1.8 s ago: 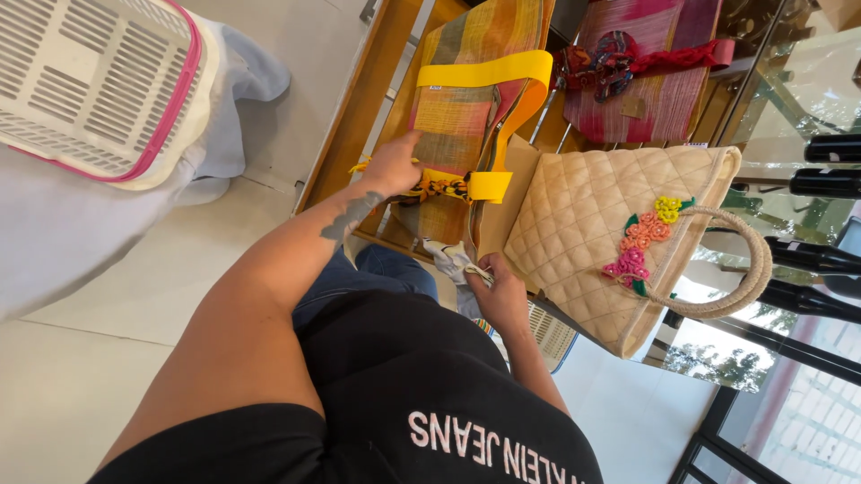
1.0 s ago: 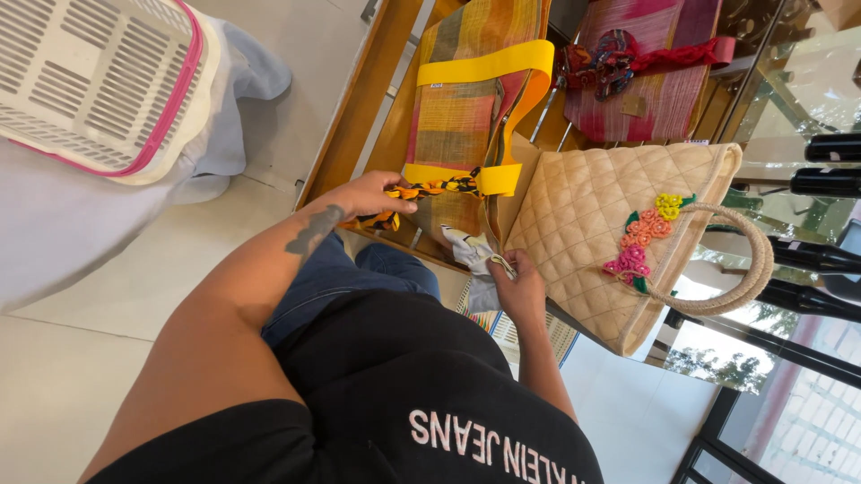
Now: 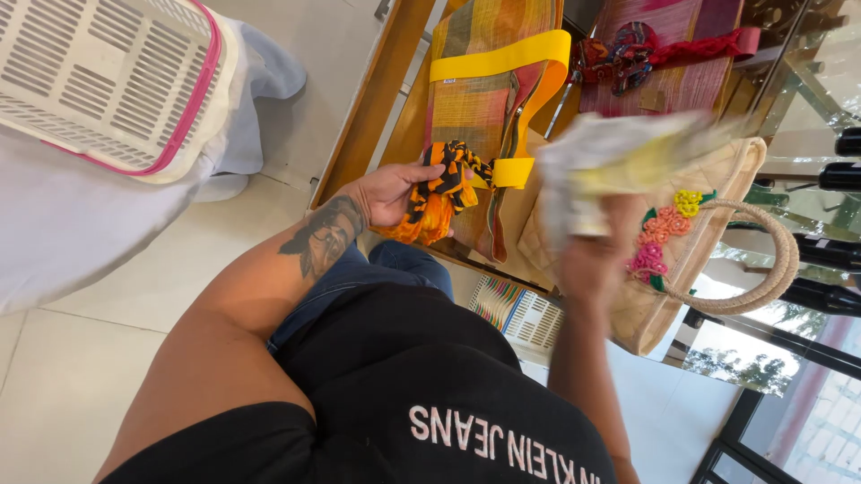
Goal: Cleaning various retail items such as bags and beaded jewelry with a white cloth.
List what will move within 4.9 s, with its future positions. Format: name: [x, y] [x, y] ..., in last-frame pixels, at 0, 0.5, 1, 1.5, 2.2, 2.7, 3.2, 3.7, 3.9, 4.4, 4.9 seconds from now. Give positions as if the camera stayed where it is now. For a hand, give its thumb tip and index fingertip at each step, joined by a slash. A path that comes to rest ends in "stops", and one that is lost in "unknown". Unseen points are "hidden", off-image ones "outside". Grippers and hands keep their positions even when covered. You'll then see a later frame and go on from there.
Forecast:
white cloth with yellow edge: [612, 161] [650, 144] [677, 134] [595, 185] [607, 130] [530, 139] [524, 146] [493, 221] [448, 289] [575, 187] [581, 192]
striped woven tote bag with yellow handles and scarf: [490, 114] [486, 113] [477, 117] [478, 113] [472, 112] [472, 108] [472, 108] [475, 111] stops
left hand: [446, 166]/[465, 167] [434, 158]/[444, 150] [444, 189]/[431, 159] [481, 205]/[464, 154] [465, 201]/[460, 154] [471, 205]/[469, 152] [469, 217]/[466, 168] [455, 210]/[450, 165] [462, 199]/[464, 148] [498, 201]/[499, 171] [485, 189]/[484, 168]
right hand: [570, 195]/[594, 182] [651, 177]/[676, 156] [695, 185]/[725, 149] [625, 210]/[637, 168] [631, 161]/[658, 135] [571, 158]/[562, 126] [578, 142]/[555, 111] [493, 250]/[499, 237] [455, 305]/[451, 291] [572, 210]/[586, 191] [590, 217]/[599, 194]

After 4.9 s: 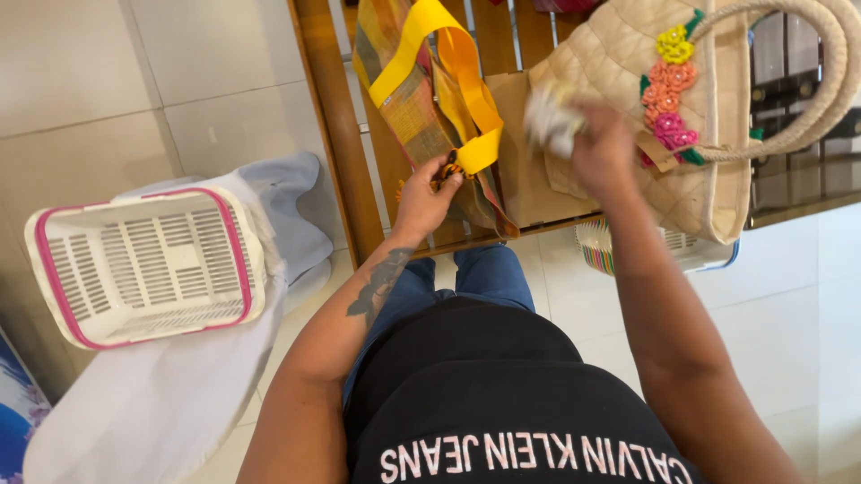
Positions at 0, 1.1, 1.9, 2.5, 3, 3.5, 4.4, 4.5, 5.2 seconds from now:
white cloth with yellow edge: [553, 118] [495, 174] [496, 106] [484, 174] [536, 221] outside [822, 72] [810, 57] [788, 72]
left hand: [462, 180]/[452, 160] [468, 201]/[444, 139] [482, 186]/[471, 153] [469, 174]/[464, 154] [529, 209]/[504, 148] [860, 225]/outside [758, 129]/[773, 85] [746, 115]/[763, 68] [748, 130]/[752, 90]
right hand: [579, 135]/[573, 108] [529, 182]/[501, 170] [520, 187]/[508, 147] [521, 188]/[545, 120] [546, 233]/[540, 210] outside [787, 116]/[811, 69] [782, 100]/[804, 52] [777, 132]/[787, 76]

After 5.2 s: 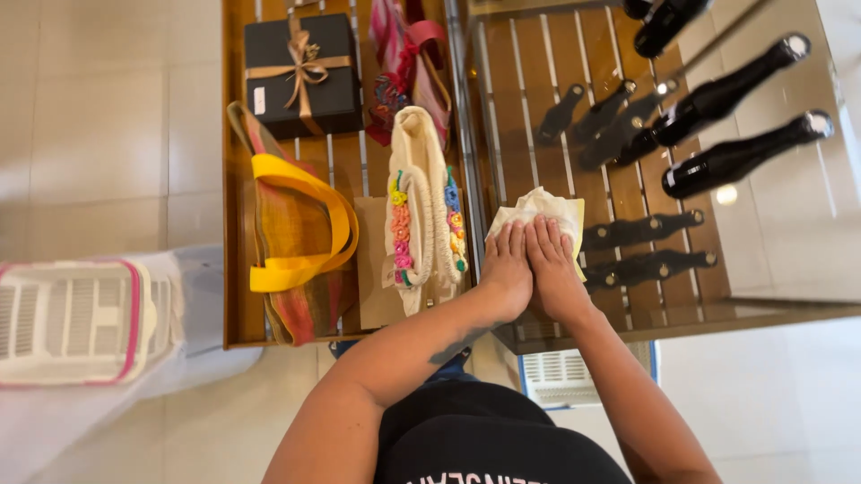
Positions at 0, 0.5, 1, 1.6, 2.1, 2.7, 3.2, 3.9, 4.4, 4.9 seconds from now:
white cloth with yellow edge: [538, 222] [545, 274] [465, 369] [268, 393] [250, 316] [278, 303] [271, 240] [281, 273] [277, 269] [255, 211]
left hand: [520, 265]/[524, 232] [526, 319]/[528, 287] [452, 393]/[457, 385] [257, 393]/[272, 373] [236, 322]/[249, 305] [246, 332]/[255, 312] [238, 275]/[248, 254] [261, 310]/[267, 291] [260, 306]/[263, 286] [234, 219]/[245, 215]
right hand: [535, 269]/[527, 225] [534, 322]/[536, 280] [467, 401]/[460, 391] [270, 401]/[262, 379] [260, 325]/[248, 304] [274, 346]/[276, 321] [263, 279]/[258, 253] [277, 311]/[266, 291] [269, 304]/[265, 289] [242, 235]/[248, 215]

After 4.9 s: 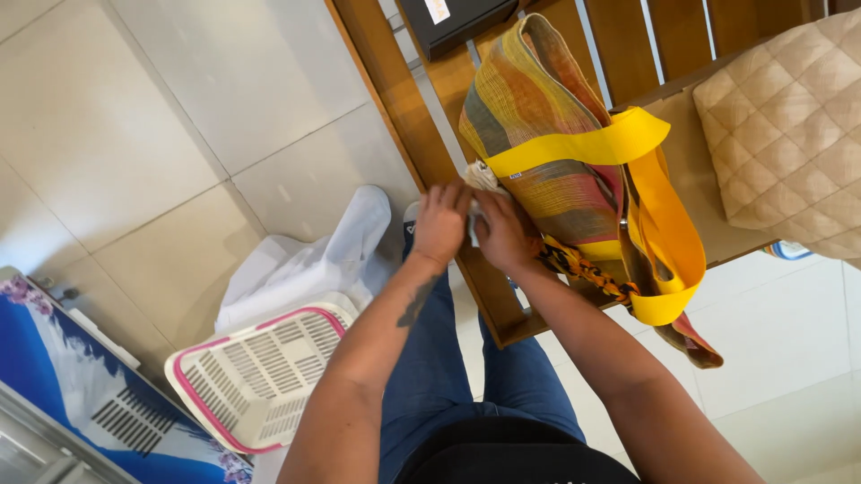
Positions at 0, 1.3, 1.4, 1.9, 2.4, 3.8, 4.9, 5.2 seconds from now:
white cloth with yellow edge: [482, 181] [489, 178] [481, 164] [438, 83] [429, 108] outside outside outside
left hand: [464, 206]/[472, 193] [457, 204]/[460, 173] [451, 191]/[454, 161] [395, 104]/[401, 73] [394, 112]/[396, 102] outside outside outside
right hand: [477, 221]/[472, 191] [465, 214]/[453, 188] [457, 201]/[445, 177] [400, 127]/[402, 94] [407, 140]/[405, 122] outside outside outside

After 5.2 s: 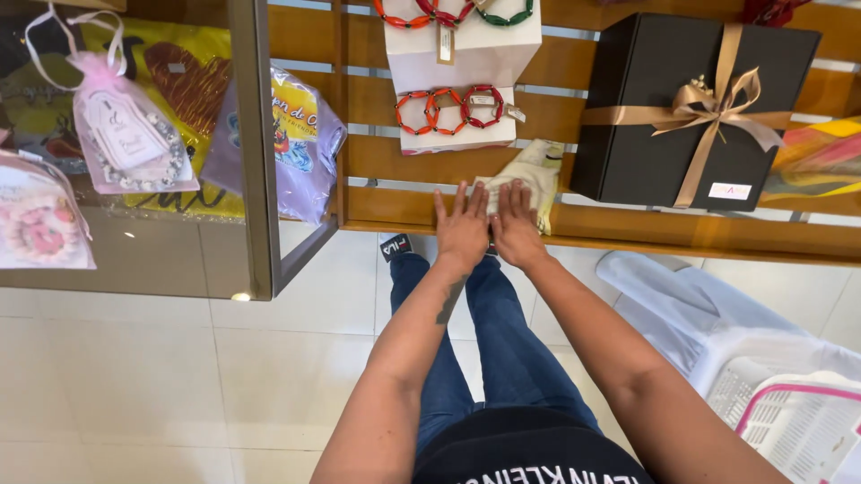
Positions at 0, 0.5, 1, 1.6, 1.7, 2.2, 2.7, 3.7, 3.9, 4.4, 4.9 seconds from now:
white cloth with yellow edge: [525, 181] [439, 180] [528, 184] [536, 182] [523, 184] [443, 187] [394, 235] [257, 214] [266, 278] [237, 265] [240, 108]
left hand: [487, 218]/[486, 193] [412, 216]/[402, 190] [493, 219]/[496, 189] [500, 226]/[504, 196] [491, 227]/[490, 200] [416, 226]/[410, 208] [409, 254]/[400, 236] [276, 283]/[243, 255] [307, 356]/[262, 323] [215, 225]/[179, 178] [196, 251]/[159, 213]
right hand: [495, 218]/[504, 188] [418, 213]/[420, 183] [501, 212]/[513, 181] [514, 225]/[514, 191] [498, 228]/[500, 195] [427, 225]/[420, 199] [415, 238]/[400, 215] [287, 277]/[229, 254] [304, 342]/[253, 324] [250, 337]/[209, 308] [272, 189]/[228, 146]

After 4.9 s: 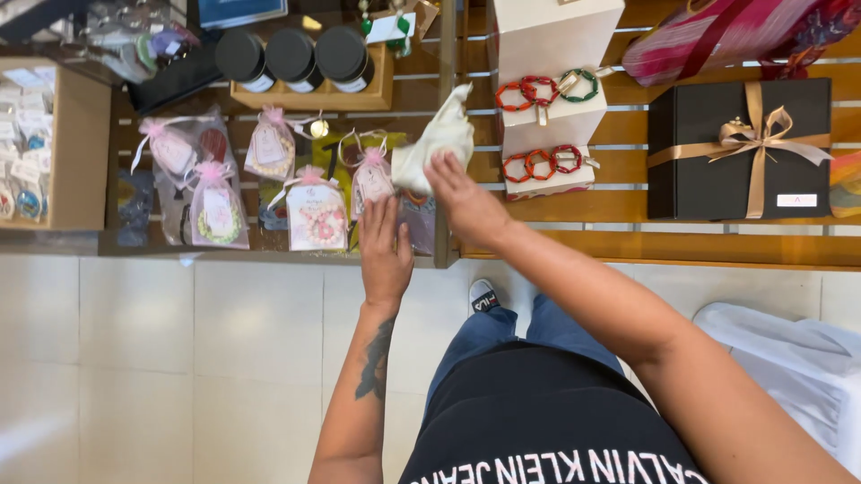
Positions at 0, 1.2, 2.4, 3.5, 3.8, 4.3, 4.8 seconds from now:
white cloth with yellow edge: [436, 145] [449, 84] [433, 96] [429, 81] stops
gold display stand with green bead necklace: [397, 21] [397, 21] [397, 21] outside outside outside outside
left hand: [406, 224]/[396, 197] [451, 112]/[441, 95] [463, 109]/[444, 84] [456, 91]/[437, 69] [456, 92]/[436, 70] [453, 88]/[434, 68] [453, 95]/[436, 73]
right hand: [445, 193]/[426, 167] [462, 150]/[439, 119] [438, 44]/[424, 18] [422, 7]/[418, 3] [420, 3]/[422, 10] [419, 8]/[421, 9] [448, 19]/[438, 16]

